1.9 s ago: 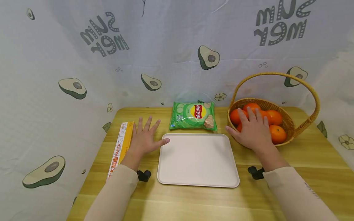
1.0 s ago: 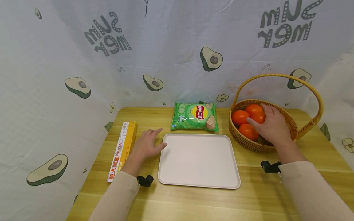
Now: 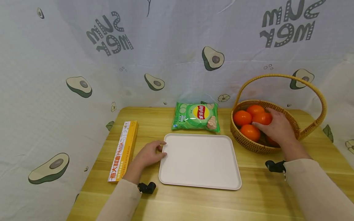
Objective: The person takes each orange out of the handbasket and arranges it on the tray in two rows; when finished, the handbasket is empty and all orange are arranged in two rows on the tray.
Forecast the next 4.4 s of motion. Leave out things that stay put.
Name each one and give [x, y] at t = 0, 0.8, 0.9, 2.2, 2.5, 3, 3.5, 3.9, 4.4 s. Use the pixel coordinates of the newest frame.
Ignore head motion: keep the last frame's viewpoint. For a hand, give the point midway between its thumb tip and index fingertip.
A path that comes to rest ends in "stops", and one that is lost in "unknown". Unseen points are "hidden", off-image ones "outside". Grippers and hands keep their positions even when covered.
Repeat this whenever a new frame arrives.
orange: [262, 119] [261, 118] [261, 118] [262, 116] [261, 114] [250, 112] [237, 114] [227, 117] [213, 120]
right hand: [269, 115] [269, 116] [269, 117] [269, 113] [268, 110] [258, 109] [244, 112] [234, 115] [220, 120]

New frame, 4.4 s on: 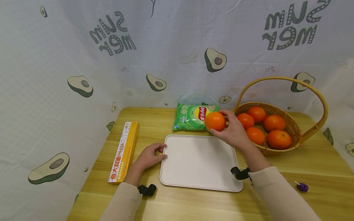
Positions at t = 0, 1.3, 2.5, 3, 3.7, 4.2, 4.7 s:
orange: [215, 122] [174, 137] stops
right hand: [222, 122] [180, 138] [211, 128] [258, 127] [261, 132] [260, 134] [258, 135]

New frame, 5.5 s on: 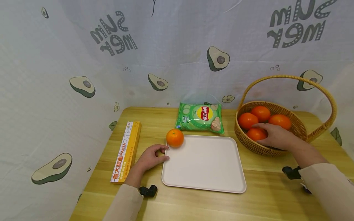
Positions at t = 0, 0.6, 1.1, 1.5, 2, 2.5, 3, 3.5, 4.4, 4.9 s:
orange: [257, 134] [261, 129] [264, 123] [258, 124] [246, 127] [230, 129] [218, 134] [206, 138] [200, 139] [200, 139]
right hand: [262, 136] [265, 129] [270, 123] [265, 123] [252, 124] [236, 128] [221, 132] [209, 138] [204, 139] [204, 139]

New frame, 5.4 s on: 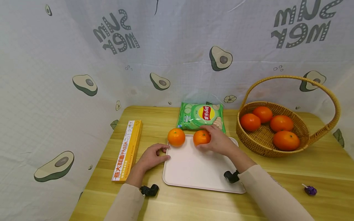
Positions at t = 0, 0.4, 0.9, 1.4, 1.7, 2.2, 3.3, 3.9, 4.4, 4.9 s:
orange: [286, 141] [286, 141] [286, 141] [286, 141] [284, 139] [283, 139] [278, 139] [278, 139] [276, 134] [265, 128]
right hand: [206, 138] [217, 133] [265, 129] [284, 137] [283, 137] [282, 139] [280, 141] [281, 141] [279, 136] [267, 131]

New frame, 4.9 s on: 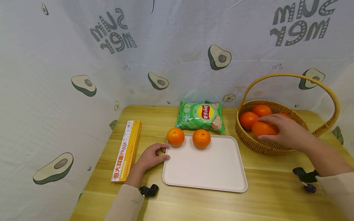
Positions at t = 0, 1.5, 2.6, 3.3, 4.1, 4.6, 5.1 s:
orange: [265, 130] [227, 140] [230, 141] stops
right hand: [267, 131] [231, 139] [236, 141] [236, 141] [238, 138] [258, 115] [258, 118]

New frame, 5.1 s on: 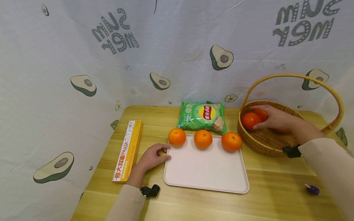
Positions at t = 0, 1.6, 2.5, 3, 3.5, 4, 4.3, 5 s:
orange: [251, 121] [251, 121] [253, 119] [251, 116] [224, 131] [197, 150] [187, 160] [175, 173]
right hand: [260, 118] [256, 119] [259, 118] [255, 116] [229, 134] [203, 154] [193, 163] [179, 177]

